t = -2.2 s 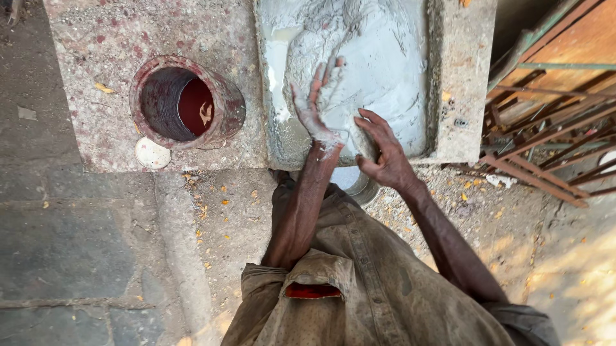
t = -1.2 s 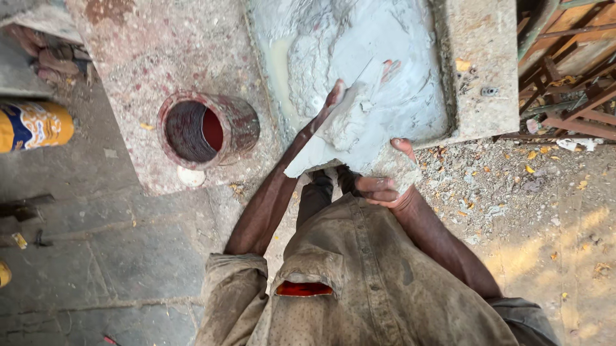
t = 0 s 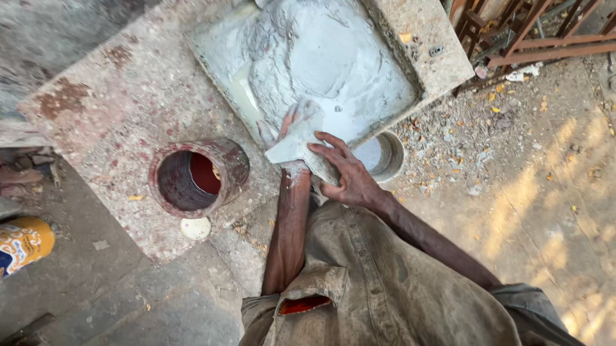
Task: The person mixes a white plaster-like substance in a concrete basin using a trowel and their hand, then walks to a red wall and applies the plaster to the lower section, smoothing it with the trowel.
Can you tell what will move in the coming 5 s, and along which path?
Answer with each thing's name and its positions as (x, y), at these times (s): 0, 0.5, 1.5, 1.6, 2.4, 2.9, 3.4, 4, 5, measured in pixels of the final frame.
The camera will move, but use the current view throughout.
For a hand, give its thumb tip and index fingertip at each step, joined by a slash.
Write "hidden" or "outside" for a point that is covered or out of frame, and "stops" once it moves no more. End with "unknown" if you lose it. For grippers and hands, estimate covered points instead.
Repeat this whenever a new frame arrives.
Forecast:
T-shaped putty scraper: (308, 150) (368, 76) (409, 67) (405, 69) (345, 63) (341, 62) (350, 61) (355, 40) hidden
lump of white plaster: (304, 123) (276, 118) (291, 177) (289, 176) (290, 166) (307, 177) (308, 175) (300, 176) (285, 180)
left hand: (255, 125)/(298, 100) (228, 108)/(256, 72) (258, 161)/(290, 138) (256, 160)/(289, 137) (259, 150)/(285, 127) (276, 165)/(298, 141) (277, 164)/(296, 139) (268, 167)/(286, 141) (254, 170)/(275, 146)
right hand: (324, 186)/(310, 146) (382, 95)/(366, 72) (394, 57)/(405, 68) (391, 56)/(398, 68) (355, 82)/(342, 53) (353, 80)/(334, 54) (370, 81)/(352, 56) (356, 53)/(365, 49) unknown

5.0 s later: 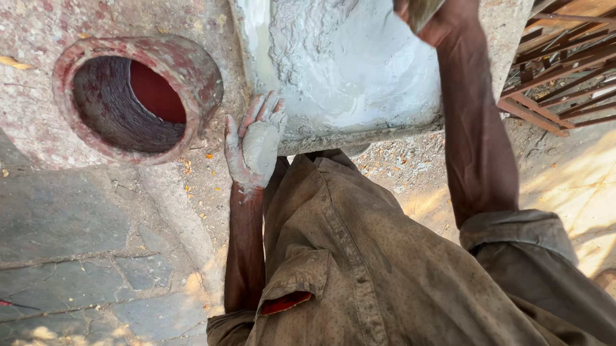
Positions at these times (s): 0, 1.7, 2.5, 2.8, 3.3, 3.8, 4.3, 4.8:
T-shaped putty scraper: hidden hidden (419, 62) (444, 81) (408, 68) (390, 94) outside (447, 67)
lump of white plaster: (260, 146) (287, 151) (297, 131) (319, 87) (370, 59) (337, 43) (294, 131) (307, 79)
left hand: (226, 117)/(263, 95) (258, 123)/(289, 102) (271, 100)/(303, 81) (304, 45)/(332, 36) (326, 19)/(390, 4) (280, 0)/outside (261, 99)/(300, 81) (278, 42)/(313, 31)

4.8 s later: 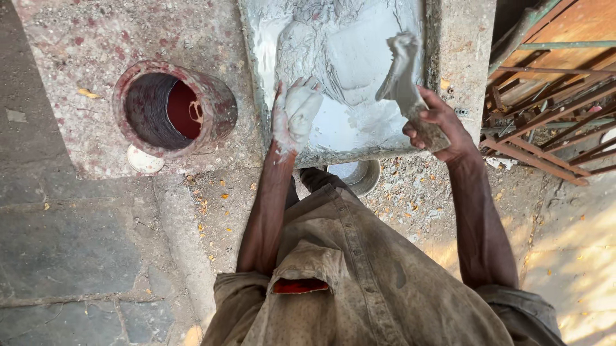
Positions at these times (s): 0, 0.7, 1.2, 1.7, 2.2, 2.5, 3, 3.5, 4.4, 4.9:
T-shaped putty scraper: (410, 96) (364, 58) (371, 49) (368, 53) (407, 97) (428, 94) (347, 115) (388, 97) (415, 115) (388, 130)
lump of white plaster: (302, 111) (296, 163) (281, 178) (275, 171) (294, 118) (322, 113) (313, 74) (339, 77) (405, 91) (384, 98)
left hand: (279, 82)/(307, 76) (275, 137)/(306, 133) (258, 154)/(288, 147) (251, 147)/(283, 136) (270, 94)/(299, 87) (296, 75)/(347, 75) (271, 61)/(329, 27) (301, 34)/(362, 30) (366, 22)/(397, 57) (383, 36)/(424, 55)
right hand: (418, 116)/(409, 87) (364, 91)/(369, 53) (376, 76)/(376, 38) (371, 75)/(377, 54) (415, 114)/(405, 87) (460, 125)/(420, 97) (351, 143)/(346, 100) (405, 120)/(397, 94) (435, 129)/(398, 117) (420, 128)/(381, 124)

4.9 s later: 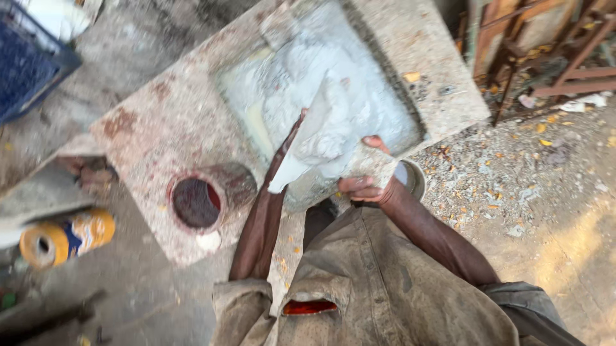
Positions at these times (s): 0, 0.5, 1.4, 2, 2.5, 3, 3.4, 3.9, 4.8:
T-shaped putty scraper: (342, 154) (347, 171) (435, 291) outside outside outside outside outside outside
lump of white plaster: (325, 133) (349, 142) (429, 247) outside outside outside outside outside outside
left hand: (288, 100)/(336, 89) (273, 88)/(323, 89) (436, 213)/(482, 239) outside outside outside outside outside outside
right hand: (370, 139)/(331, 153) (384, 172)/(350, 178) (397, 307)/(439, 291) outside outside outside outside outside outside

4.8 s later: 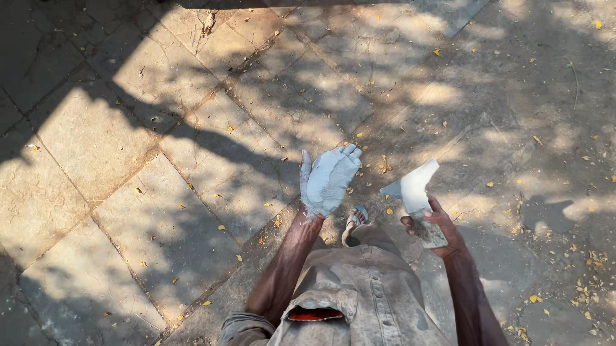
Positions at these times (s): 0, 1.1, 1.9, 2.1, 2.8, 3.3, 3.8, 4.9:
T-shaped putty scraper: (416, 197) hidden outside outside outside outside outside outside
lump of white plaster: (330, 179) outside outside outside outside outside outside outside
left hand: (304, 152)/(346, 145) outside outside outside outside outside outside outside
right hand: (425, 215)/(417, 196) (457, 31)/(454, 42) outside outside outside outside outside outside

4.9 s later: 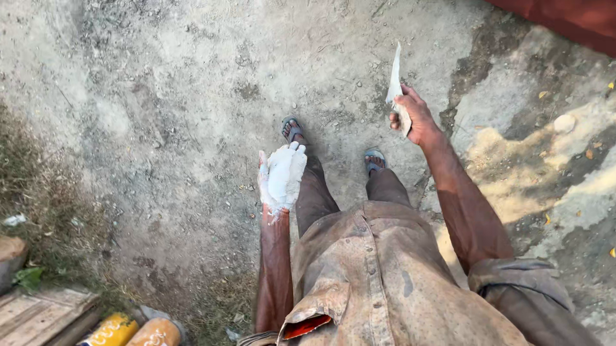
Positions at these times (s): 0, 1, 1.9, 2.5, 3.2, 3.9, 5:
T-shaped putty scraper: (397, 91) (314, 34) (316, 4) (291, 2) outside outside outside
lump of white plaster: (284, 178) (239, 16) outside outside outside outside outside
left hand: (261, 154)/(286, 145) outside outside outside outside outside outside
right hand: (397, 99)/(397, 86) (320, 41)/(314, 41) (320, 7)/(318, 6) (289, 14)/outside outside outside outside

